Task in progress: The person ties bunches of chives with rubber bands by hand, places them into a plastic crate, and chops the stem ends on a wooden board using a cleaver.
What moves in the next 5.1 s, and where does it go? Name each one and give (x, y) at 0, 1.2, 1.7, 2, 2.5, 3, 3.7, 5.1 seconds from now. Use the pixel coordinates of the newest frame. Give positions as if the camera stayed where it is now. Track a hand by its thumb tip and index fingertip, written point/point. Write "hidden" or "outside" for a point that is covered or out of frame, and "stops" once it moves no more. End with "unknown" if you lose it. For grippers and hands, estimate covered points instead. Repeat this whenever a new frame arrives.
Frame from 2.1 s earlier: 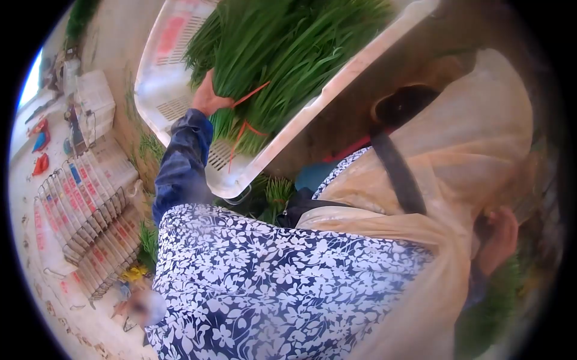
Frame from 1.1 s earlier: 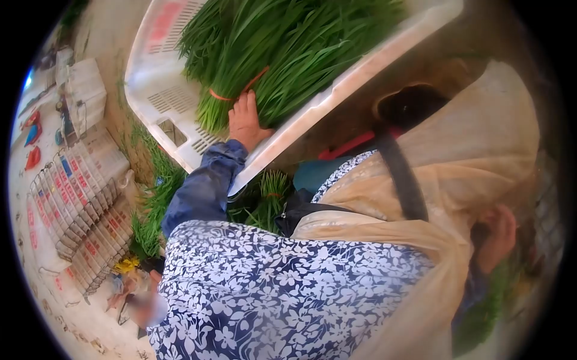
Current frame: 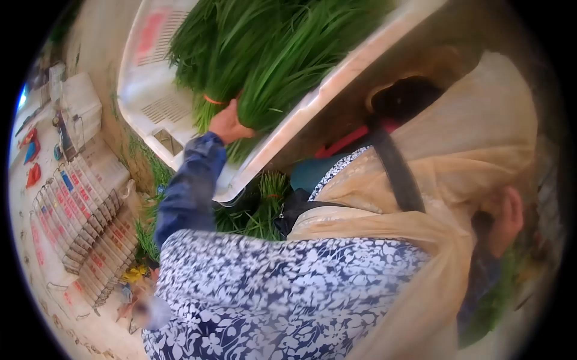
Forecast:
tied chive bunch: (230, 58) (236, 52) (223, 62) (223, 61) (223, 59) (224, 55) (250, 64) (281, 62)
left hand: (254, 137)/(238, 95) (224, 94)/(199, 67) (206, 94)/(213, 77) (208, 87)/(198, 75) (166, 64)/(167, 65) (224, 99)/(201, 73) (232, 102)/(230, 71) (275, 81)/(253, 77)
right hand: (506, 198)/(504, 191) (509, 189)/(508, 181) (512, 190)/(512, 181) (513, 190)/(512, 181) (510, 187)/(508, 178) (505, 195)/(504, 187) (504, 203)/(505, 193) (277, 81)/(289, 81)

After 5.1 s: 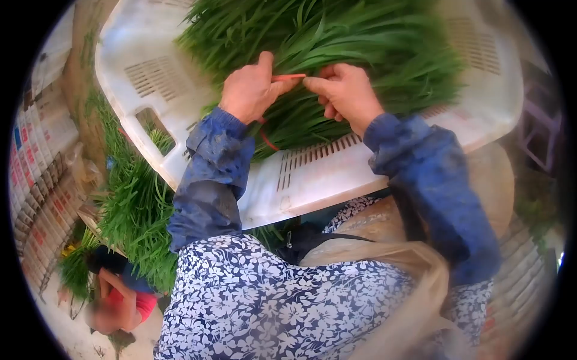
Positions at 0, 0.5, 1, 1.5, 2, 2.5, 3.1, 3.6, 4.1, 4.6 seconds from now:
tied chive bunch: (311, 63) (307, 63) (319, 72) (327, 64) (337, 93) (329, 83) (293, 71) (276, 69) (300, 88) hidden
left hand: (295, 80)/(267, 65) (297, 84)/(265, 74) (285, 80)/(263, 62) (295, 84)/(262, 57) (307, 117)/(291, 83) (295, 127)/(262, 90) (258, 90)/(236, 66) (233, 104)/(225, 66) (248, 113)/(244, 74) (365, 44)/(373, 21)
right hand: (305, 85)/(315, 87) (310, 81)/(312, 83) (378, 64)/(373, 67) (455, 38)/(450, 34) (301, 75)/(293, 47) (328, 76)/(328, 46) (409, 119)/(415, 69) (505, 221)/(515, 200) (477, 268)/(488, 252) (426, 302)/(433, 302)

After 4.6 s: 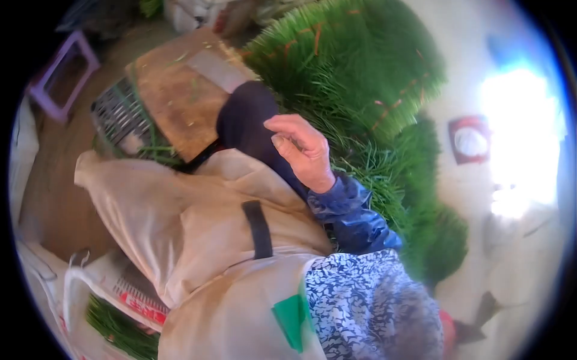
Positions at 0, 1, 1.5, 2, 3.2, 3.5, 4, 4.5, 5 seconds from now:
tied chive bunch: hidden hidden hidden (379, 82) (321, 51) outside (138, 131) (142, 118) (133, 115)
steel cleaver: (216, 70) (216, 70) (216, 70) (216, 70) (216, 70) (216, 70) (216, 70) (265, 45) (220, 65)
left hand: (126, 301)/(113, 305) (87, 300)/(72, 297) (91, 239)/(71, 235) (58, 242)/(43, 247) (355, 20)/(325, 8) outside (182, 107)/(163, 74) (202, 87)/(201, 74) (196, 87)/(196, 78)
right hand: (275, 141)/(270, 126) (352, 154)/(360, 146) (339, 144)/(342, 134) (392, 82)/(399, 77) (363, 45)/(366, 33) (279, 51)/(283, 32) (260, 95)/(253, 84) (284, 77)/(282, 76) (240, 85)/(238, 84)

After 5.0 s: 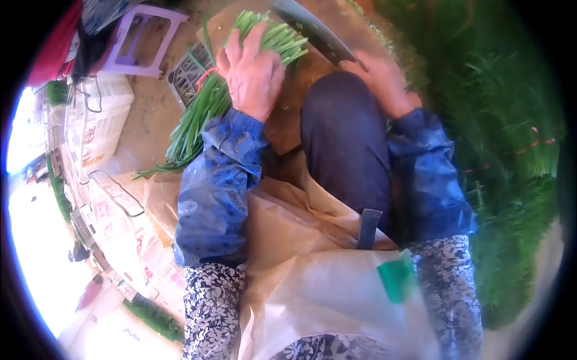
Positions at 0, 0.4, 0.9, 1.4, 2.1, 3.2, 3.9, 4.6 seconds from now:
tied chive bunch: (221, 90) (207, 92) (231, 89) (222, 81) (235, 90) (226, 80) (234, 89) (65, 153)
steel cleaver: (313, 31) (296, 33) (309, 25) (331, 24) (305, 25) outside (296, 12) (249, 23)
left hand: (280, 67)/(276, 57) (260, 64)/(254, 60) (259, 51)/(211, 18) (275, 71)/(243, 28) (284, 72)/(258, 37) (288, 59)/(262, 19) (270, 77)/(242, 21) (51, 208)/(34, 169)
right hand: (343, 64)/(343, 59) (325, 64)/(325, 60) (338, 68)/(339, 66) (354, 67)/(359, 66) (335, 59)/(353, 66) (379, 28)/(380, 31) (342, 41)/(347, 31) (198, 62)/(169, 12)

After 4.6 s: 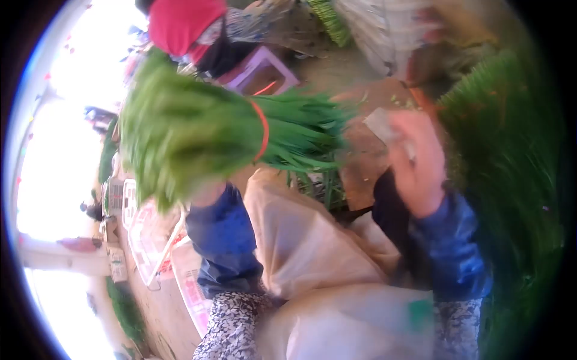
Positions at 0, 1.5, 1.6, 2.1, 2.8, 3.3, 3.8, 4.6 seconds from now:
tied chive bunch: (243, 130) (296, 224) (290, 225) (277, 228) (278, 230) (299, 203) (289, 217) (295, 213)
steel cleaver: (380, 124) (392, 133) stops
left hand: (191, 153)/(180, 113) (286, 253)/(276, 209) (284, 253)/(274, 210) (271, 246)/(264, 235) (256, 252)/(256, 245) (218, 248)/(219, 247) (256, 235)/(268, 223) (256, 254)/(260, 245)
right hand: (387, 146)/(389, 116) (307, 199)/(305, 190) (300, 203)/(298, 193) (281, 213)/(285, 210) (285, 234)/(280, 225) (293, 253)/(290, 247) (300, 259)/(292, 249) (299, 259)/(292, 252)

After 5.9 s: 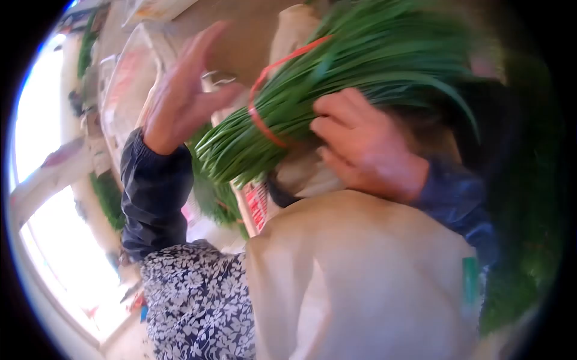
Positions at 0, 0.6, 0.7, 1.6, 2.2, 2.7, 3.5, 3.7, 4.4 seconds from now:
tied chive bunch: (325, 85) (316, 70) (312, 68) (292, 28) (283, 40) (277, 39) (282, 34) (276, 35) (259, 16)
left hand: (230, 82)/(223, 26) (290, 68)/(277, 14) (284, 69)/(269, 16) (275, 72)/(241, 2) (252, 56)/(236, 11) (239, 50)/(207, 3) (256, 56)/outside (251, 54)/(217, 4) (217, 39)/(162, 4)
right hand: (332, 148)/(330, 136) (327, 141)/(333, 104) (329, 143)/(334, 106) (283, 105)/(268, 56) (309, 130)/(291, 75) (309, 130)/(294, 66) (317, 100)/(313, 49) (294, 105)/(286, 47) (307, 96)/(291, 40)

